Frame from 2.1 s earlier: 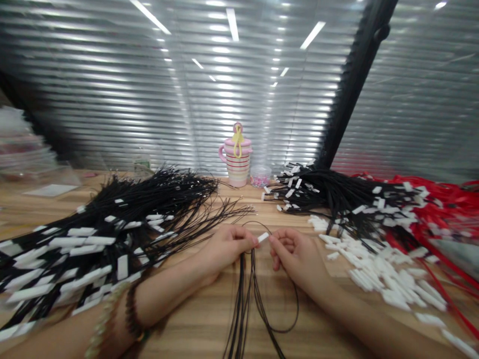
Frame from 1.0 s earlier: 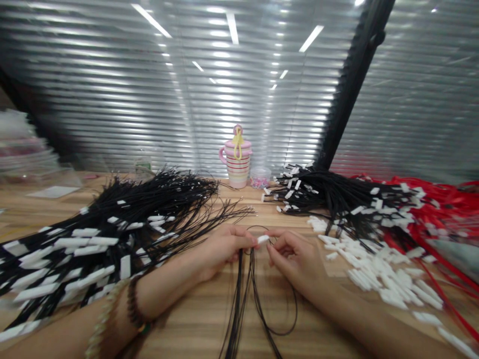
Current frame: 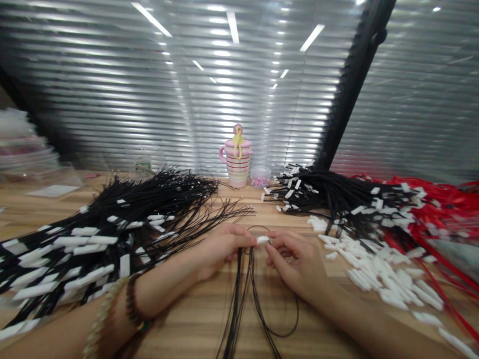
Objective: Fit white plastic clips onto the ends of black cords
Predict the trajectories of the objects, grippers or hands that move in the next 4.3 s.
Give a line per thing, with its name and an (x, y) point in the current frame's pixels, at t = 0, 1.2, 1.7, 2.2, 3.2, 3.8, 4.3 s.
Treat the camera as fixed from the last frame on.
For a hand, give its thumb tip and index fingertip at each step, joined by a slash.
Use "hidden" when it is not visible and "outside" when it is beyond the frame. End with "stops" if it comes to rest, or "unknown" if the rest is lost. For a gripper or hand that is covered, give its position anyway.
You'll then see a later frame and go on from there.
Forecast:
white plastic clip: (263, 240) (262, 238) (263, 238) (263, 240) (251, 206) (272, 258) (261, 236)
small bunch of black cords: (242, 292) (241, 293) (242, 291) (241, 292) (236, 265) (245, 290) (242, 285)
left hand: (260, 240)/(257, 248) (262, 239)/(254, 248) (261, 240)/(257, 248) (261, 240)/(258, 250) (250, 208)/(249, 215) (269, 257)/(263, 263) (261, 237)/(258, 246)
right hand: (271, 249)/(270, 257) (269, 246)/(272, 253) (268, 246)/(273, 249) (272, 246)/(268, 245) (288, 249)/(287, 260) (283, 210)/(269, 208) (257, 255)/(254, 264)

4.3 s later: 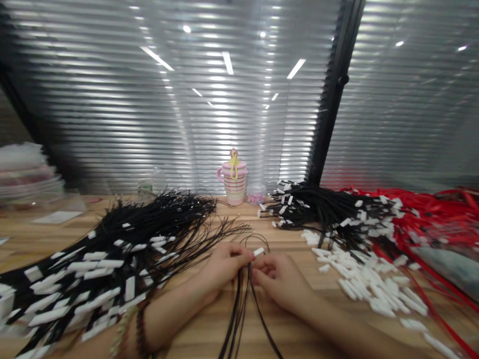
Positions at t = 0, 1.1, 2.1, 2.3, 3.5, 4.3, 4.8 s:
white plastic clip: (258, 252) (255, 246) (255, 247) (255, 247) (259, 253) (260, 256) (246, 226)
small bunch of black cords: (242, 302) (243, 296) (241, 305) (241, 306) (241, 310) (240, 310) (231, 287)
left hand: (258, 253)/(255, 262) (253, 248)/(253, 257) (256, 249)/(254, 256) (256, 249)/(253, 256) (257, 255)/(254, 264) (258, 257)/(256, 266) (245, 230)/(245, 237)
right hand: (255, 271)/(252, 280) (319, 216)/(308, 211) (266, 256)/(271, 270) (265, 256)/(270, 271) (269, 261)/(272, 270) (268, 264)/(264, 269) (275, 251)/(278, 267)

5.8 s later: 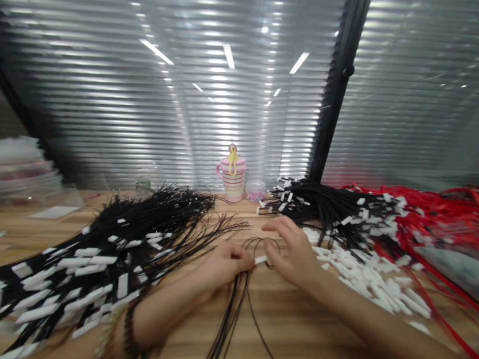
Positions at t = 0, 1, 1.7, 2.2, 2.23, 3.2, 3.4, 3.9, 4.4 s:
white plastic clip: (260, 260) hidden (254, 248) (249, 241) stops
left hand: (260, 262)/(254, 272) (257, 255)/(251, 268) (254, 252)/(252, 259) (250, 246)/(248, 252) stops
right hand: (268, 245)/(262, 235) (260, 271)/(251, 269) (281, 227)/(279, 233) (279, 266)/(283, 276) (280, 266)/(283, 276) (279, 264)/(282, 275) (278, 267)/(281, 277) (279, 264)/(282, 275) (279, 262)/(283, 273)

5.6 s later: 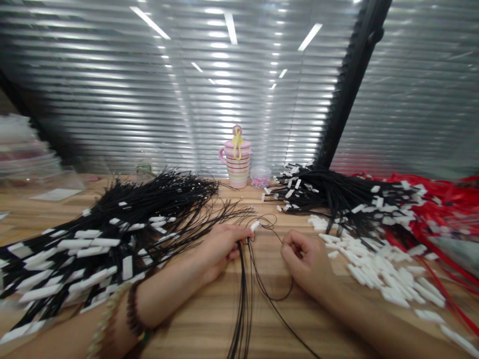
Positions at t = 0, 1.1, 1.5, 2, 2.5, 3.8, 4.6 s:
white plastic clip: (254, 226) (263, 237) (264, 239) (266, 244) (266, 245) (260, 232) (277, 245)
small bunch of black cords: (245, 284) (245, 290) (245, 291) (244, 293) (245, 294) (242, 283) (244, 279)
left hand: (255, 232)/(252, 235) (262, 240)/(257, 248) (263, 242)/(258, 250) (265, 246)/(261, 255) (267, 249)/(262, 259) (259, 234)/(258, 241) (272, 247)/(268, 255)
right hand: (285, 246)/(287, 256) (274, 246)/(274, 252) (276, 246)/(274, 251) (278, 251)/(280, 258) (278, 253)/(278, 258) (275, 244)/(274, 248) (295, 219)/(276, 225)

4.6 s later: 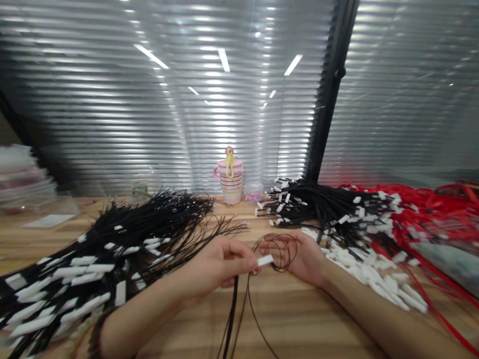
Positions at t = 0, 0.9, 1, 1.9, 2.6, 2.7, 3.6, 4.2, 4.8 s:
white plastic clip: (265, 260) (258, 258) (257, 257) (253, 251) (252, 250) (253, 250) (256, 256) (257, 259) (247, 239)
small bunch of black cords: (236, 297) (241, 307) (241, 307) (236, 305) (239, 307) (240, 308) (238, 315) (237, 317) (235, 298)
left hand: (260, 262)/(258, 271) (255, 262)/(255, 273) (255, 259)/(255, 270) (252, 256)/(252, 263) (252, 254)/(251, 260) (252, 254)/(251, 261) (255, 262)/(254, 268) (255, 264)/(255, 272) (246, 244)/(247, 248)
right hand: (283, 234)/(266, 241) (256, 288)/(249, 286) (254, 297)/(251, 289) (335, 208)/(332, 210) (268, 263)/(271, 275) (267, 263)/(271, 275) (268, 268)/(272, 277) (268, 271)/(265, 278) (260, 267)/(261, 274)

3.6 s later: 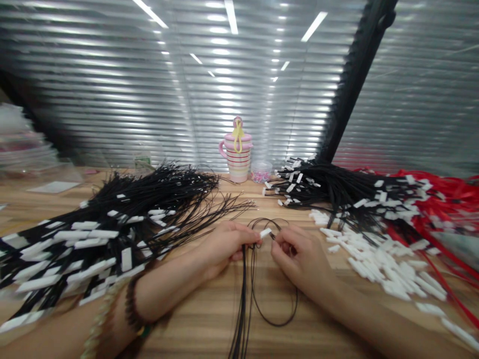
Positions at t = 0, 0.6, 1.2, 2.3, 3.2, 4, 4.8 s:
white plastic clip: (265, 233) (266, 237) (256, 216) (270, 242) (266, 233) (261, 227) (256, 222)
small bunch of black cords: (245, 287) (244, 290) (242, 272) (244, 285) (244, 282) (245, 276) (247, 276)
left hand: (264, 239)/(263, 245) (264, 241)/(263, 248) (256, 220)/(256, 224) (268, 244)/(266, 255) (268, 237)/(264, 245) (260, 230)/(259, 237) (259, 229)/(254, 227)
right hand: (277, 245)/(281, 255) (277, 249)/(275, 255) (270, 244)/(270, 251) (261, 277)/(255, 278) (325, 180)/(313, 176) (291, 239)/(294, 254) (292, 240)/(295, 255)

